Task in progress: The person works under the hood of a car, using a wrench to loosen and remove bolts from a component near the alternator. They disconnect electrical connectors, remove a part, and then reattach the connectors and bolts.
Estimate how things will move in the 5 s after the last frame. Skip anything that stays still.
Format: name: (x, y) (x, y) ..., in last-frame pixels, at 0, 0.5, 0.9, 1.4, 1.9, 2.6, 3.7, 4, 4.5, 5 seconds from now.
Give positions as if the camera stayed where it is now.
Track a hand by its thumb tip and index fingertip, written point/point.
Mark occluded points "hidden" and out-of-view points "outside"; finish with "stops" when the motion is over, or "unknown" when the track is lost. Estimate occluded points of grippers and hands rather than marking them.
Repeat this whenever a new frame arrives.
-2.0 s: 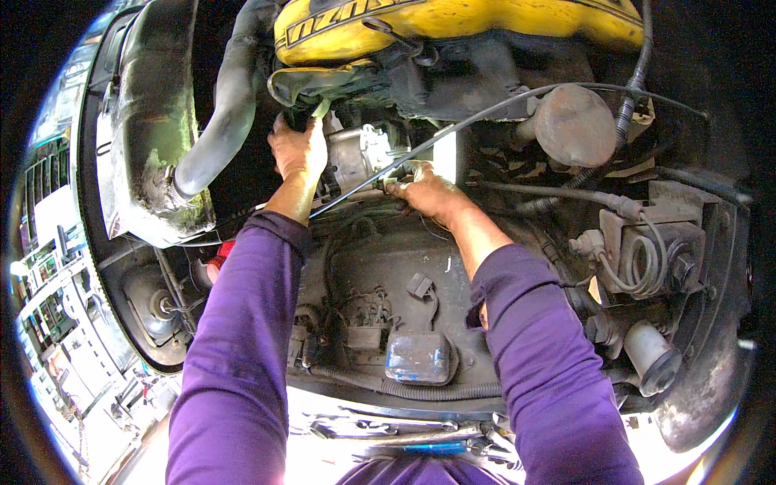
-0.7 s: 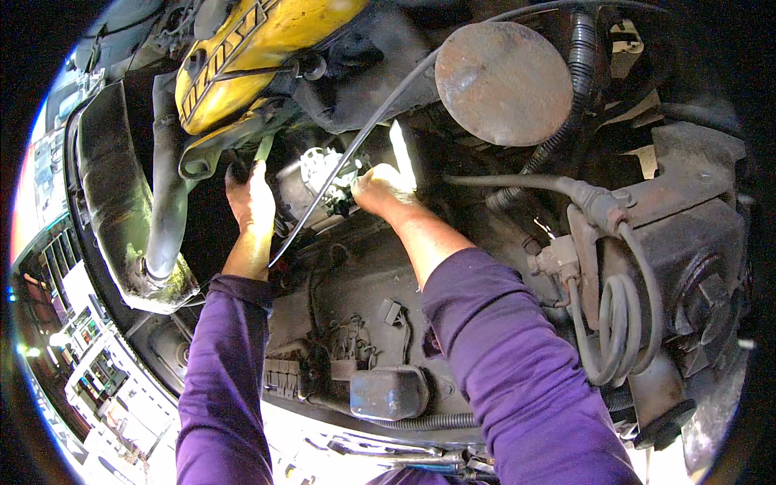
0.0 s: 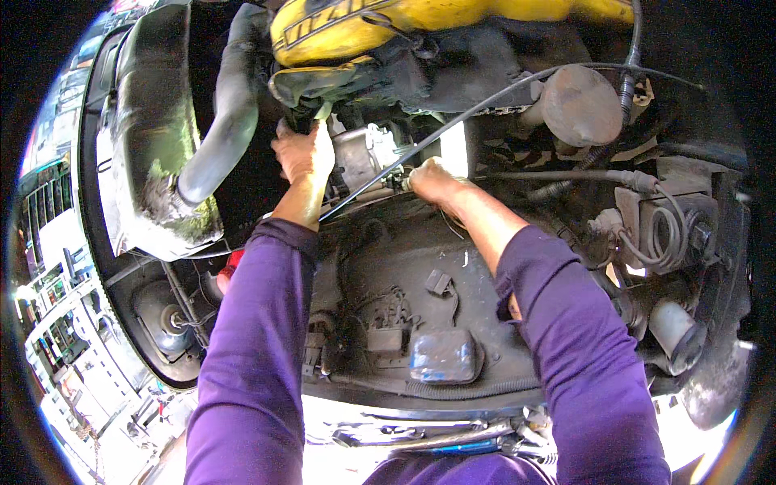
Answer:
white round electrical connector with short wires: (407, 183) (460, 216) (435, 286) (406, 252) (385, 252) (377, 230) (415, 212) (418, 204) (419, 187) (377, 170)
left hand: (324, 119)/(286, 115) (335, 122)/(289, 107) (449, 303)/(449, 243) (385, 277)/(412, 242) (382, 271)/(392, 244) (382, 251)/(382, 219) (421, 239)/(401, 196) (423, 225)/(405, 191) (423, 203)/(395, 172) (397, 173)/(359, 161)
right hand: (405, 177)/(412, 184) (481, 217)/(487, 201) (466, 304)/(464, 273) (508, 357)/(499, 320) (492, 384)/(482, 345) (495, 395)/(483, 350) (511, 324)/(522, 285) (514, 320)/(522, 281) (513, 316)/(525, 278) (519, 308)/(526, 271)

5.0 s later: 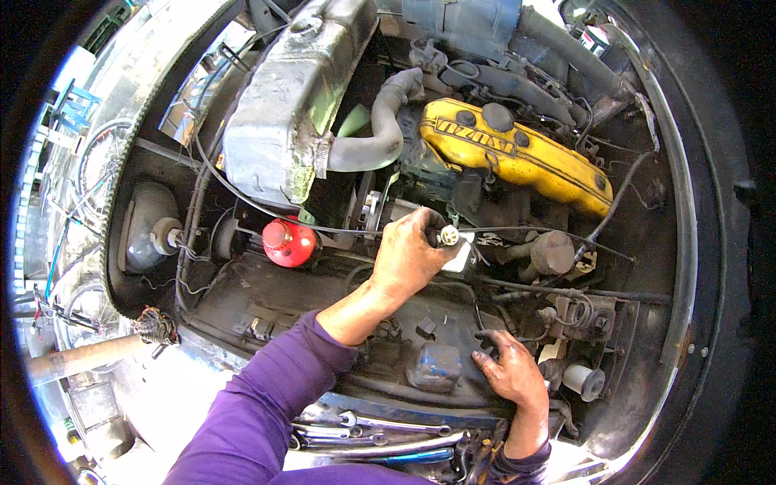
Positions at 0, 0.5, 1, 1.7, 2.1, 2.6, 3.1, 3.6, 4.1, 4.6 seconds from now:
white round electrical connector with short wires: (447, 235) (424, 210) (426, 212) (426, 217) (427, 217) (428, 218) (427, 217) (399, 192) stops
left hand: (459, 243)/(439, 225) (439, 212)/(417, 206) (442, 214)/(417, 211) (443, 222)/(425, 212) (445, 223)/(430, 213) (446, 225)/(430, 215) (445, 223)/(427, 213) (417, 190)/(396, 185) (418, 194)/(399, 187) (419, 196)/(402, 190)

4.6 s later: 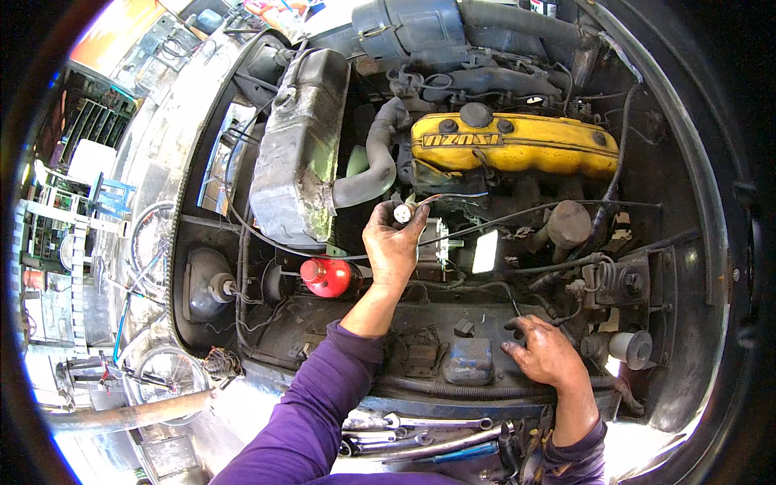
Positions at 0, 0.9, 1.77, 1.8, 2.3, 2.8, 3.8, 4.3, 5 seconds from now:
white round electrical connector with short wires: (404, 212) (407, 213) (384, 227) (386, 227) (393, 232) (387, 232) (378, 231) (383, 232) (398, 219)
left hand: (423, 210)/(408, 208) (426, 212)/(411, 210) (408, 226)/(389, 214) (407, 227)/(388, 215) (400, 232)/(397, 224) (393, 231)/(391, 226) (386, 231)/(385, 223) (398, 228)/(387, 216) (417, 212)/(408, 206)
right hand: (507, 345)/(518, 325) (507, 347)/(516, 327) (505, 363)/(512, 337) (504, 363)/(512, 338) (508, 367)/(503, 344) (513, 362)/(502, 340) (516, 366)/(503, 344) (512, 357)/(516, 336) (519, 352)/(528, 328)

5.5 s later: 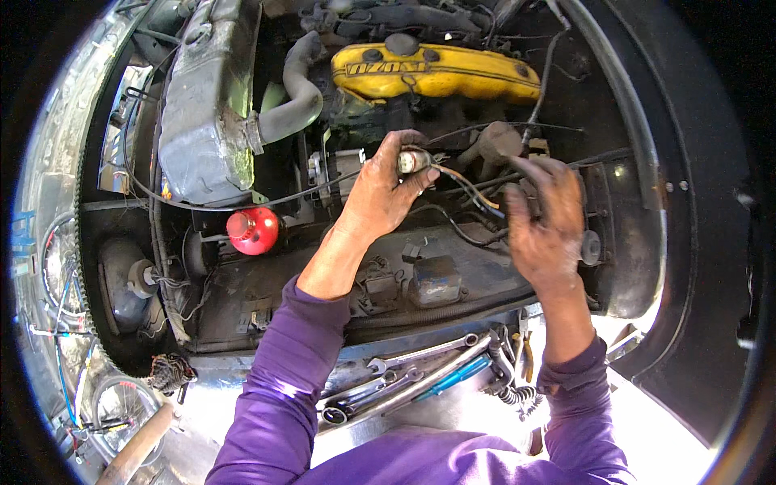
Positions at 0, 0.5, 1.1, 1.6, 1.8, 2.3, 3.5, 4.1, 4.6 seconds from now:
white round electrical connector with short wires: (412, 161) (430, 169) (436, 172) (443, 174) (442, 175) (446, 178) (468, 199) outside outside
left hand: (436, 174)/(421, 148) (404, 154)/(432, 159) (415, 160)/(446, 153) (421, 160)/(447, 166) (421, 160)/(451, 172) (462, 185)/(459, 181) (481, 219)/(465, 185) outside outside
right hand: (504, 188)/(515, 165) (443, 207)/(451, 197) (443, 194)/(442, 199) (467, 186)/(466, 188) (462, 183)/(464, 189) (464, 197)/(463, 193) (484, 213)/(469, 189) outside outside

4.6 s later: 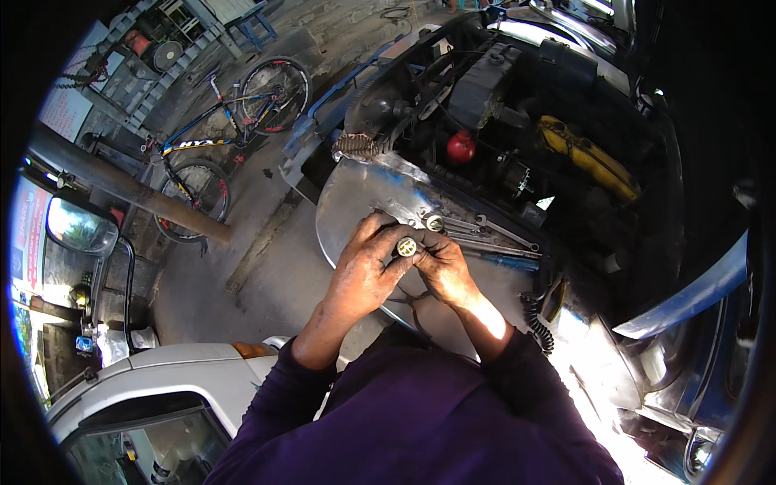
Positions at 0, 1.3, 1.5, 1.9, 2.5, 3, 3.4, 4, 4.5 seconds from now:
white round electrical connector with short wires: (407, 247) (436, 262) (434, 263) (432, 268) (445, 246) (438, 231) (462, 233) (537, 182) (537, 179)
left hand: (414, 257)/(407, 229) (446, 274)/(440, 245) (440, 277)/(436, 246) (437, 283)/(438, 249) (459, 260)/(449, 230) (436, 238)/(441, 223) (461, 243)/(468, 225) (535, 173)/(536, 187) (541, 176)/(539, 182)
right hand: (407, 249)/(396, 236) (440, 261)/(427, 252) (438, 260)/(424, 254) (433, 265)/(423, 263) (456, 253)/(453, 251) (456, 244)/(457, 238) (471, 243)/(465, 260) (548, 200)/(548, 190) (542, 185)/(540, 187)

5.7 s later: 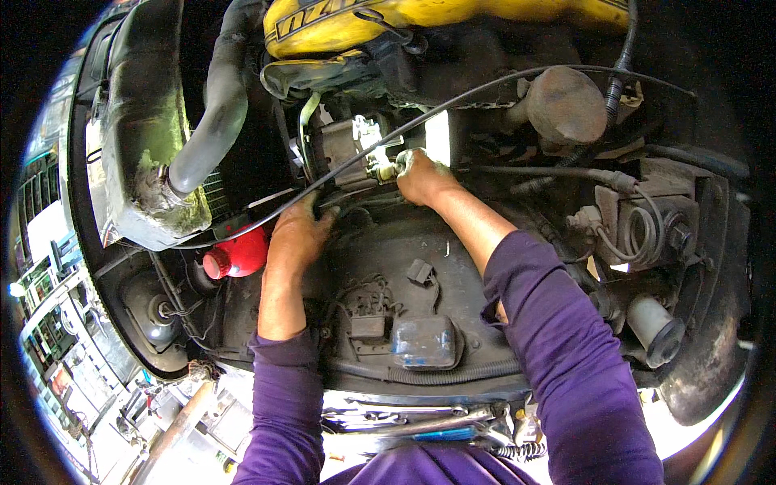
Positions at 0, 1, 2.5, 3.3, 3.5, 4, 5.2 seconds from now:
white round electrical connector with short wires: (401, 164) (390, 171) stops
left hand: (335, 211)/(312, 188) (311, 154)/(280, 151) (316, 150)/(292, 138) stops

